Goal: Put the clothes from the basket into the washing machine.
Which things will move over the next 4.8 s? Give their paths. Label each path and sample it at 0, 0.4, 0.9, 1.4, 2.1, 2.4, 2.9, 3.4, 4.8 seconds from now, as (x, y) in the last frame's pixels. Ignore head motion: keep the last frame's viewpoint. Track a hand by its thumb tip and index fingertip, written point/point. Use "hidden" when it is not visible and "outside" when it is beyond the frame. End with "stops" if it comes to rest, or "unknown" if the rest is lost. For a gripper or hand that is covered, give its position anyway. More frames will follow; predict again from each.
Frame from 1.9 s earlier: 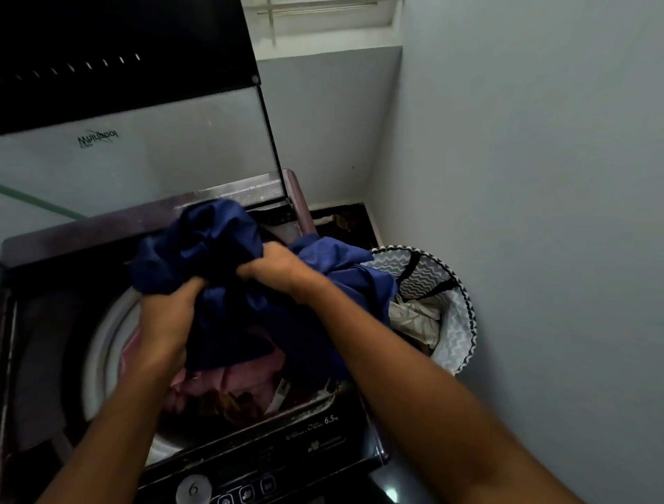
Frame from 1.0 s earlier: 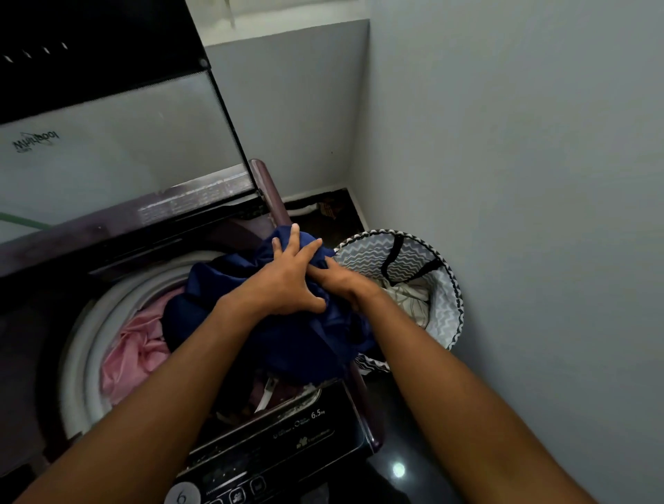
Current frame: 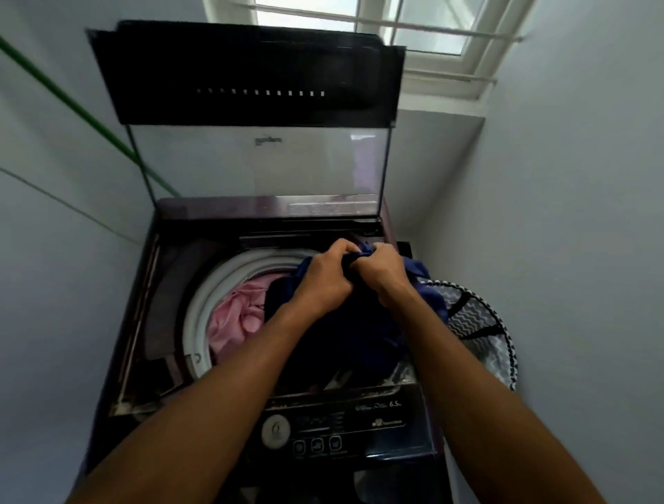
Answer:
navy blue cloth: (351, 317) (312, 308) (317, 318) (288, 310) (278, 340) (280, 356) (269, 314) stops
cream patterned sheet: (461, 358) (461, 358) (461, 358) (461, 358) (461, 358) (461, 358) (461, 358) (461, 358) (443, 345)
left hand: (351, 281)/(359, 255) (228, 295)/(233, 269) (270, 314)/(292, 298) (347, 312)/(357, 267) (251, 347)/(250, 324) (256, 354)/(255, 345) (304, 290)/(306, 288) (391, 277)/(397, 270) (439, 341)/(436, 324)
right hand: (350, 264)/(355, 261) (228, 286)/(238, 276) (322, 283)/(331, 255) (398, 275)/(396, 271) (276, 355)/(277, 335) (275, 357)/(285, 344) (308, 283)/(316, 289) (409, 257)/(407, 261) (455, 353)/(452, 349)

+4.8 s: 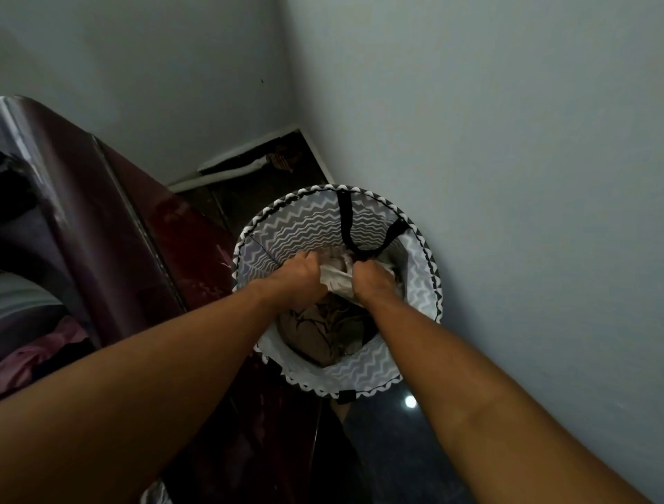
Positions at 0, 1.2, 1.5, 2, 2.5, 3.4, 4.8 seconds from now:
cream patterned sheet: (340, 279) (392, 316) (312, 311) (253, 307) (74, 426) (52, 410) outside
left hand: (324, 283)/(318, 256) (396, 287)/(399, 247) (295, 240)/(304, 230) (178, 306)/(209, 258) outside outside outside
right hand: (364, 275)/(362, 267) (390, 185)/(408, 195) (265, 116)/(279, 151) (310, 361)/(308, 343) unknown

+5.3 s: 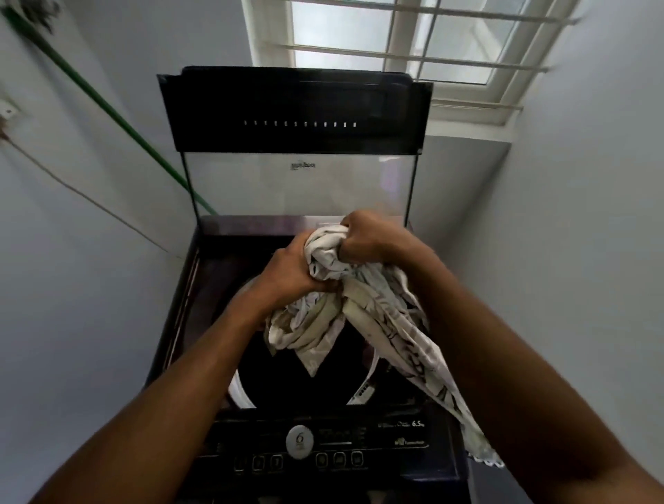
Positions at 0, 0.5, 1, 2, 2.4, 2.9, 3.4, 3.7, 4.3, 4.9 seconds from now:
cream patterned sheet: (348, 301) (352, 343) (390, 343) (393, 340) (377, 316) (330, 322) (345, 330) (355, 317) (347, 313) (345, 307)
left hand: (341, 287)/(328, 233) (321, 339)/(320, 296) (453, 391)/(459, 310) (445, 337)/(429, 317) (379, 288)/(363, 251) (292, 329)/(298, 291) (358, 322)/(358, 300) (413, 351)/(423, 293) (413, 308)/(405, 277) (275, 318)/(271, 289)
right hand: (345, 253)/(345, 249) (333, 318)/(336, 293) (435, 343)/(440, 314) (429, 321)/(443, 330) (365, 275)/(374, 283) (293, 315)/(297, 303) (379, 295)/(381, 272) (410, 321)/(452, 283) (413, 292)/(416, 284) (274, 309)/(280, 296)

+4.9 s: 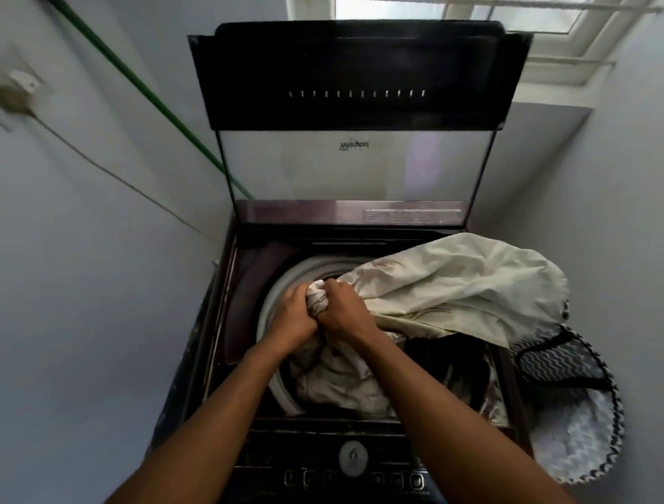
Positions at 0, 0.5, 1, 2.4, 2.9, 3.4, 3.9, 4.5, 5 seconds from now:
cream patterned sheet: (399, 312) (410, 314) (389, 310) (347, 348) (339, 338) (350, 341) (351, 322) stops
brown garment: hidden hidden hidden hidden hidden hidden hidden (520, 387) (489, 391)
left hand: (319, 318)/(313, 285) (343, 329)/(340, 291) (444, 322)/(458, 276) (347, 337)/(336, 304) (336, 320)/(321, 293) (343, 308)/(339, 289) (442, 286)/(439, 276) (553, 343)/(557, 340) (513, 383)/(502, 366)
right hand: (318, 310)/(323, 293) (351, 298)/(360, 274) (463, 306)/(490, 259) (339, 338)/(344, 303) (342, 324)/(343, 297) (354, 311)/(355, 291) (460, 282)/(461, 266) (544, 368)/(549, 370) (496, 378)/(494, 387)

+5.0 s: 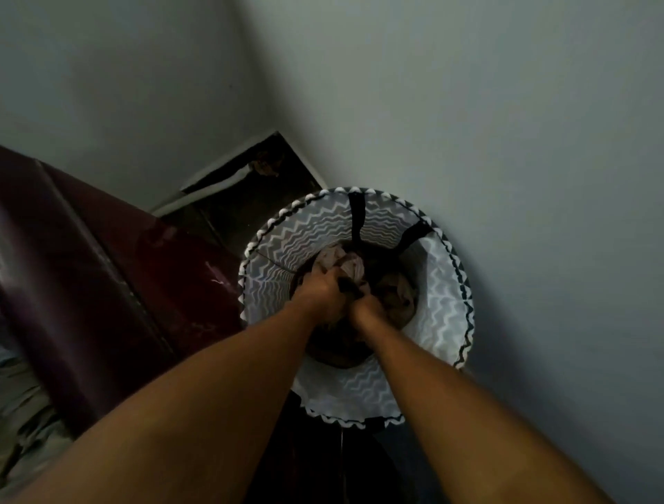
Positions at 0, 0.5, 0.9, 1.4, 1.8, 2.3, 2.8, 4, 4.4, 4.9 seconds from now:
brown garment: (342, 312) (341, 304) (343, 298) (242, 319) outside outside (43, 466) (154, 460) stops
pink striped floral garment: (340, 263) (340, 263) (340, 263) (340, 263) (340, 263) (340, 263) (340, 263) (340, 263) (340, 263) (332, 282)
left hand: (351, 290)/(338, 271) (340, 289)/(333, 277) (341, 334)/(325, 280) (159, 329)/(180, 306) unknown
right hand: (344, 287)/(356, 290) (345, 286)/(351, 291) (353, 252)/(334, 289) outside outside outside outside (238, 310)/(231, 305) (354, 280)/(354, 291) (341, 267)/(352, 256)

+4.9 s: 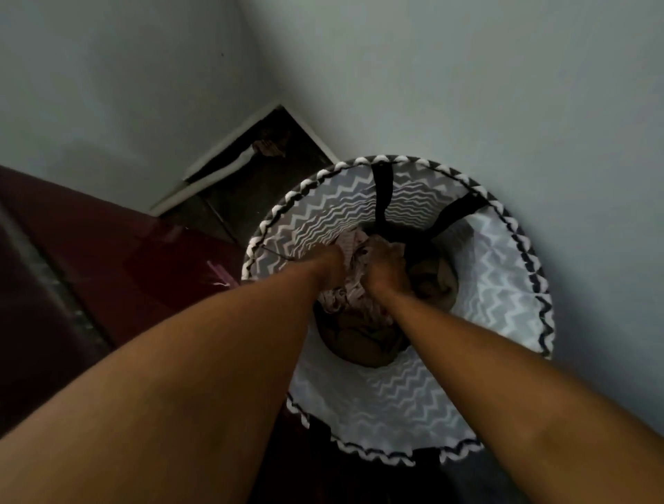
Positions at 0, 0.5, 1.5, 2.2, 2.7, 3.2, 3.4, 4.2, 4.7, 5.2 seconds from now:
pink striped floral garment: (355, 275) (359, 267) hidden hidden outside outside outside hidden outside outside
left hand: (344, 266)/(337, 250) (361, 274)/(352, 238) unknown

